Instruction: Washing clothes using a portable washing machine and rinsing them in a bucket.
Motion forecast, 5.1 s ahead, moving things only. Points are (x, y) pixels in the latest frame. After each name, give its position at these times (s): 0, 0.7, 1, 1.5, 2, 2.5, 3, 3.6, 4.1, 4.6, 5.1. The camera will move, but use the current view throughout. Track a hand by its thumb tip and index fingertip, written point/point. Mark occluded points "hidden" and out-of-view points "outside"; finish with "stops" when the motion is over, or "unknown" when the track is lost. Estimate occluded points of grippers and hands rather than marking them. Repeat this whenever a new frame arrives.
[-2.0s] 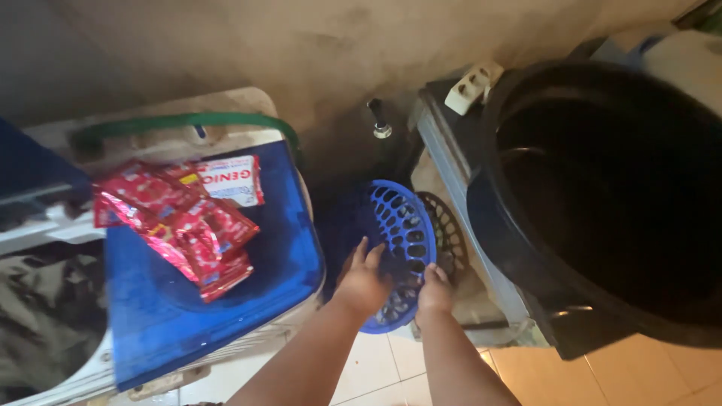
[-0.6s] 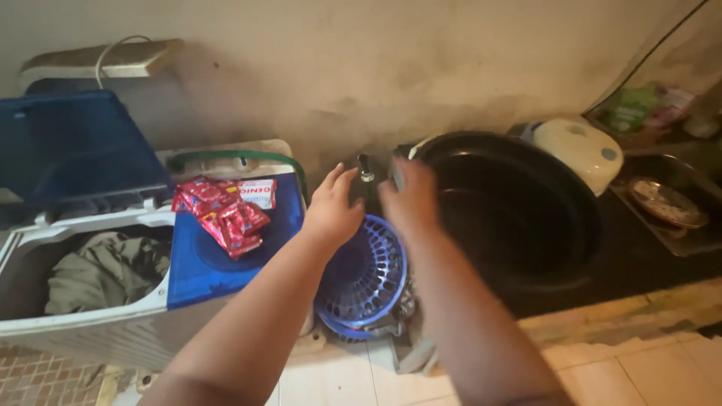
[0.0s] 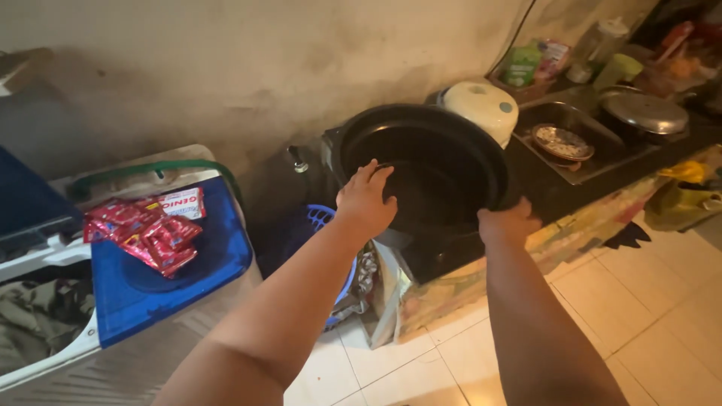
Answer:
large black plastic basin: (420, 175) (342, 173) (312, 199) (268, 220) stops
long strip of red detergent sachets: (149, 238) (149, 238) (149, 238) (149, 238) (149, 238) (149, 238) (149, 238) (149, 238) (149, 238) (149, 238) (115, 256)
left hand: (391, 202)/(388, 167) (305, 206)/(294, 177) (259, 222)/(245, 197) (257, 250)/(254, 231) (255, 240)/(245, 214) (164, 233)/(139, 197) outside outside outside (70, 278)/(57, 254) (87, 276)/(78, 253)
right hand: (481, 209)/(525, 196) (390, 178)/(403, 156) (316, 205)/(334, 183) (266, 277)/(258, 266) (287, 240)/(298, 215) (221, 200)/(239, 168) (81, 244)/(99, 210) (71, 267)/(92, 236) (80, 262)/(90, 228) (137, 260)/(158, 232) (136, 268)/(162, 234)

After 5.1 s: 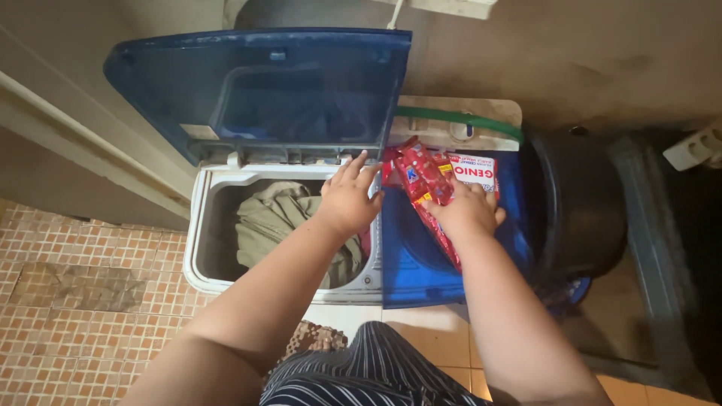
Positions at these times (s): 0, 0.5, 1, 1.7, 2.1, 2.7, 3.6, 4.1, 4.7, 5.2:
long strip of red detergent sachets: (431, 197) (418, 207) (434, 224) (439, 260) (440, 259) (449, 259) (438, 252) (379, 254) (382, 252) (377, 238)
short strip of red Klin sachets: hidden hidden hidden (421, 228) (431, 219) (456, 185) (476, 191) (477, 241) stops
olive green garment: (284, 226) (284, 226) (284, 226) (284, 226) (284, 226) (284, 226) (284, 226) (284, 226) (283, 254) (302, 252)
left hand: (381, 197)/(379, 165) (390, 221)/(390, 161) (384, 224)/(381, 190) (404, 284)/(390, 214) (395, 272)/(404, 244) (393, 274)/(405, 248) (417, 266)/(418, 251) (375, 233)/(394, 234) (324, 264)/(323, 249) (289, 265)/(286, 254)
right hand: (423, 208)/(456, 175) (441, 209)/(442, 180) (471, 245)/(489, 208) (443, 247)/(442, 224) (458, 224)/(460, 214) (484, 203)/(483, 200) (484, 181)/(490, 167) (388, 248)/(389, 224) (384, 236)/(390, 222) (386, 234)/(386, 228)

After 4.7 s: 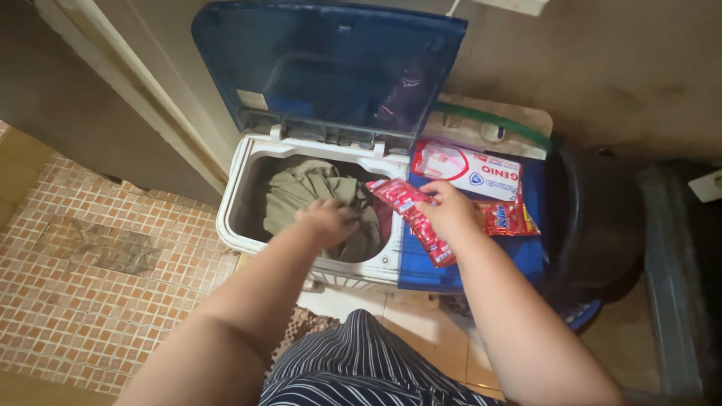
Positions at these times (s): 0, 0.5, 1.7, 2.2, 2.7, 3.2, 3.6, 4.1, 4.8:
long strip of red detergent sachets: (417, 217) (418, 206) (412, 197) (416, 194) (411, 192) (411, 193) (412, 199) (416, 241) (421, 223)
olive green garment: (316, 209) (327, 208) (318, 206) (324, 206) (322, 214) (327, 212) (331, 213) (289, 215) (289, 215)
left hand: (356, 223)/(354, 211) (317, 221)/(315, 212) (318, 233)/(344, 225) (324, 246)/(344, 233) (341, 209)/(356, 195) (368, 256)/(377, 250) (343, 227)/(348, 216) (385, 217)/(390, 191) (366, 250)/(364, 241)
right hand: (417, 205)/(424, 194) (420, 203)/(419, 199) (424, 195)/(424, 196) (428, 196)/(429, 196) (425, 198)/(424, 196) (424, 197)/(424, 196) (422, 201)/(423, 198) (408, 226)/(411, 212) (373, 251)/(376, 245)

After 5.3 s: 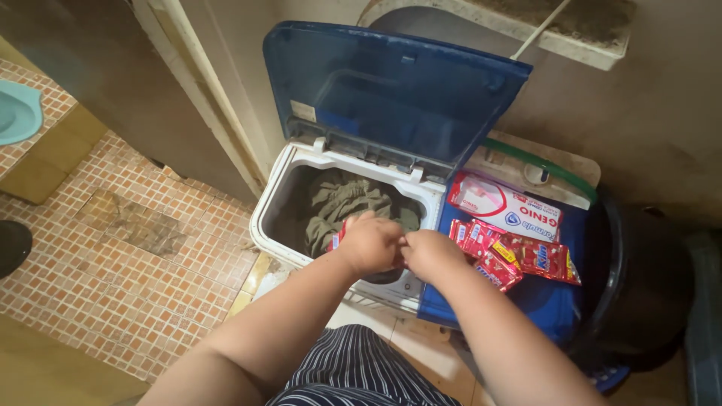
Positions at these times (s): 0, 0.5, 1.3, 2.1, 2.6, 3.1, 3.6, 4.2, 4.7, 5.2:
long strip of red detergent sachets: (472, 246) (472, 248) (408, 242) (413, 249) (420, 236) (427, 252) (415, 240) (423, 242) (499, 261) (552, 283)
left hand: (399, 253)/(399, 245) (400, 232)/(398, 238) (400, 222)/(398, 232) (410, 252)/(410, 241) (408, 236)/(409, 226) (412, 238)/(410, 236) (413, 222)/(412, 227) (416, 214)/(410, 227) (472, 256)/(467, 237) (498, 273)/(527, 267)
right hand: (403, 253)/(405, 255) (404, 242)/(409, 249) (396, 252)/(414, 219) (417, 235)/(422, 239) (425, 223)/(425, 223) (411, 247)/(413, 244) (417, 237)/(417, 236) (417, 245)/(430, 227) (494, 281)/(517, 260) (586, 322)/(651, 311)

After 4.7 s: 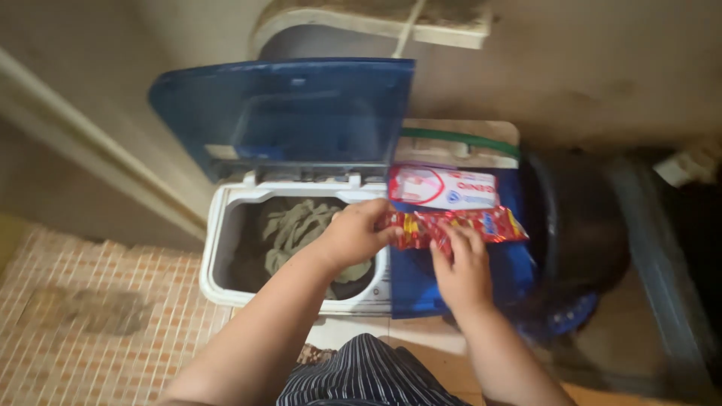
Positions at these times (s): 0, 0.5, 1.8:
long strip of red detergent sachets: (420, 230) (469, 232) (551, 372)
left hand: (399, 234)/(391, 219) (431, 240)/(452, 226) outside
right hand: (430, 249)/(442, 224) (514, 254)/(556, 224) outside

